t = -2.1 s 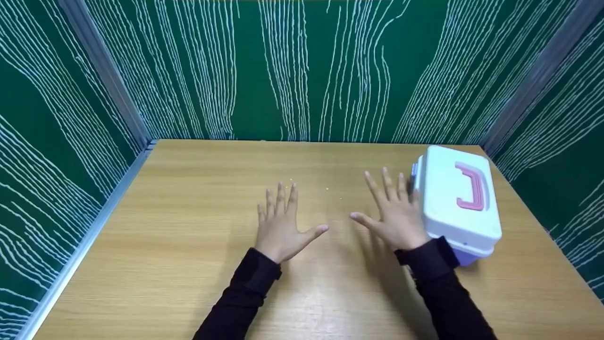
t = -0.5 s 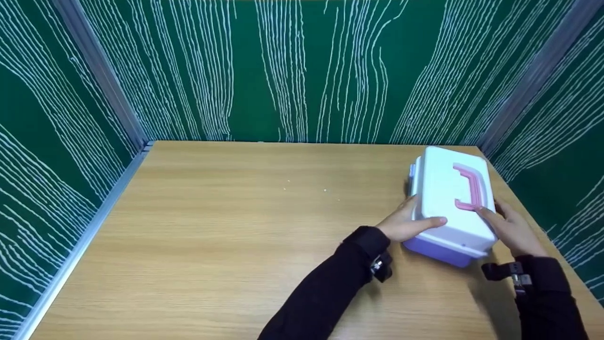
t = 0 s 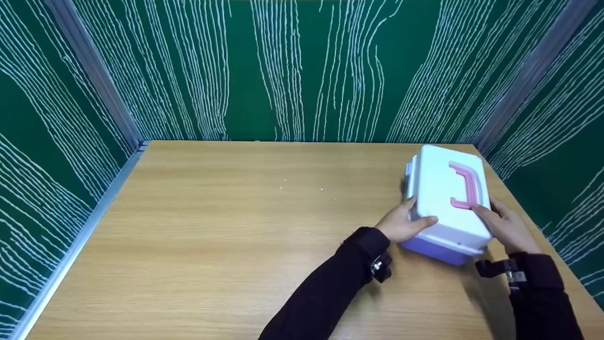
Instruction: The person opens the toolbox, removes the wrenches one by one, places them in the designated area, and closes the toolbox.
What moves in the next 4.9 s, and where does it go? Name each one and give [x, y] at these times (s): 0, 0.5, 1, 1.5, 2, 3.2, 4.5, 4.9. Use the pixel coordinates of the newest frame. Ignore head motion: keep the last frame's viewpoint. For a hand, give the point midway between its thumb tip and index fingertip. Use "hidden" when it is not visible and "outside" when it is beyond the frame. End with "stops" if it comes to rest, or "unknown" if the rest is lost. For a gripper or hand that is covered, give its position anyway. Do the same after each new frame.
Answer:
purple toolbox with white lid and pink handle: [447, 204] [434, 203] [414, 203] [383, 205] [355, 210] [323, 224] stops
left hand: [437, 202] [420, 201] [399, 203] [367, 209] [339, 214] [303, 234] [360, 248] [360, 247]

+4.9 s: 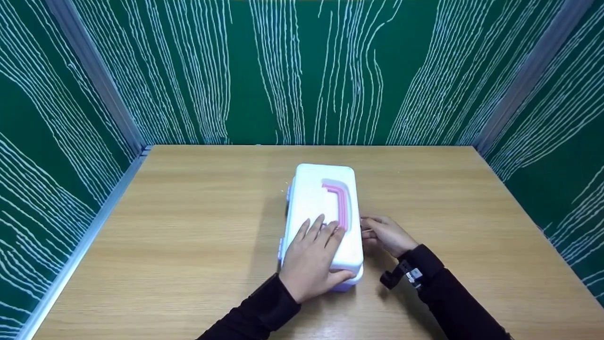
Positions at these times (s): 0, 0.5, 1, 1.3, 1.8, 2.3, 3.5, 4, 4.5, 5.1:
right hand: [370, 218] [369, 220] [373, 217] [374, 212] [380, 210] [378, 219] [367, 227] [370, 221] stops

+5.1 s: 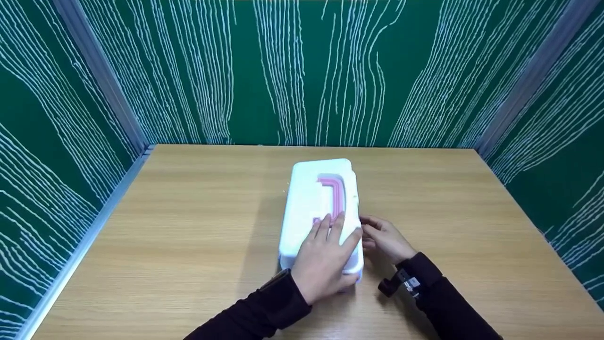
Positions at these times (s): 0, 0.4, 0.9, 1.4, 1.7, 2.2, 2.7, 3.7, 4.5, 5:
purple toolbox with white lid and pink handle: [322, 225] [318, 222] [316, 220] [316, 220] [316, 219] [304, 220] [294, 222] [289, 225] stops
left hand: [371, 249] [360, 237] [341, 226] [325, 218] [311, 213] [267, 205] [233, 205] [224, 232] [231, 242] [212, 211]
right hand: [370, 219] [367, 220] [367, 220] [365, 219] [365, 220] [363, 224] stops

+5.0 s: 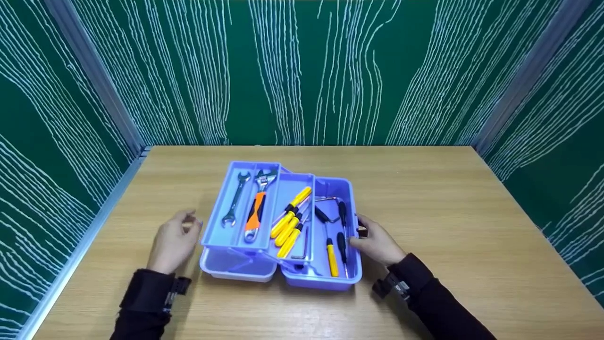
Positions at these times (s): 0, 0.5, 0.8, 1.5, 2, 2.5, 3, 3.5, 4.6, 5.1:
silver open-ended wrench: [236, 199] [236, 199] [236, 199] [237, 198] [238, 197] [232, 195] [222, 192] [254, 176] [332, 223] [372, 207]
left hand: [211, 212] [239, 176] [258, 179] [253, 198] [252, 196] [251, 192] [243, 182] [268, 171] [340, 225] [298, 215]
right hand: [361, 226] [361, 225] [361, 225] [360, 226] [361, 225] [361, 226] [366, 220] [373, 197] [339, 229] [381, 204]

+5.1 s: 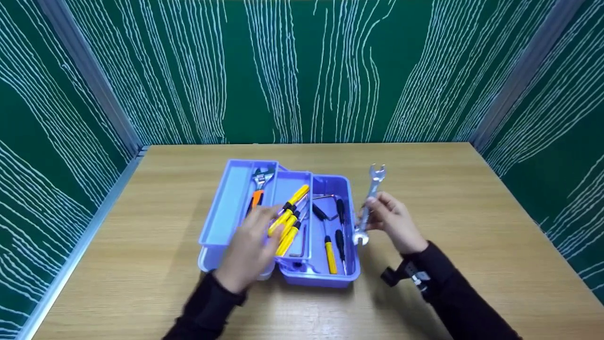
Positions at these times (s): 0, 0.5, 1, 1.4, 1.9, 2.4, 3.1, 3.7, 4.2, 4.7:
silver open-ended wrench: [369, 204] [404, 192] [406, 204] [405, 212] [401, 215] [393, 217] stops
left hand: [295, 213] [231, 198] [227, 205] [224, 207] [224, 207] [224, 207] [224, 207] [225, 207] [225, 207] [247, 184]
right hand: [378, 201] [412, 190] [416, 200] [412, 209] [410, 211] [406, 222] [406, 224] [379, 196] [359, 211] [360, 214]

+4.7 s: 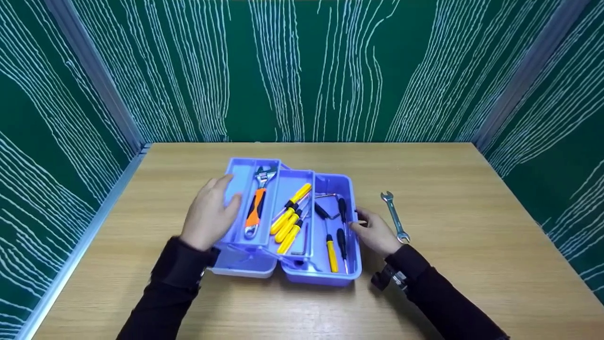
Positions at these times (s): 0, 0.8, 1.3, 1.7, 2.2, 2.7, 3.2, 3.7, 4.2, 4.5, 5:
adjustable wrench with orange and black handle: [259, 199] [258, 200] [258, 200] [258, 198] [250, 191] [246, 189] [256, 175] [304, 195] [328, 213] [331, 213] [358, 201]
left hand: [249, 182] [274, 203] [275, 205] [274, 206] [271, 192] [269, 187] [275, 170] [315, 196] [337, 214] [342, 215] [316, 212]
right hand: [361, 213] [360, 216] [361, 215] [360, 217] [361, 217] [360, 216] [372, 203] [356, 195] [336, 207] [339, 207] [367, 193]

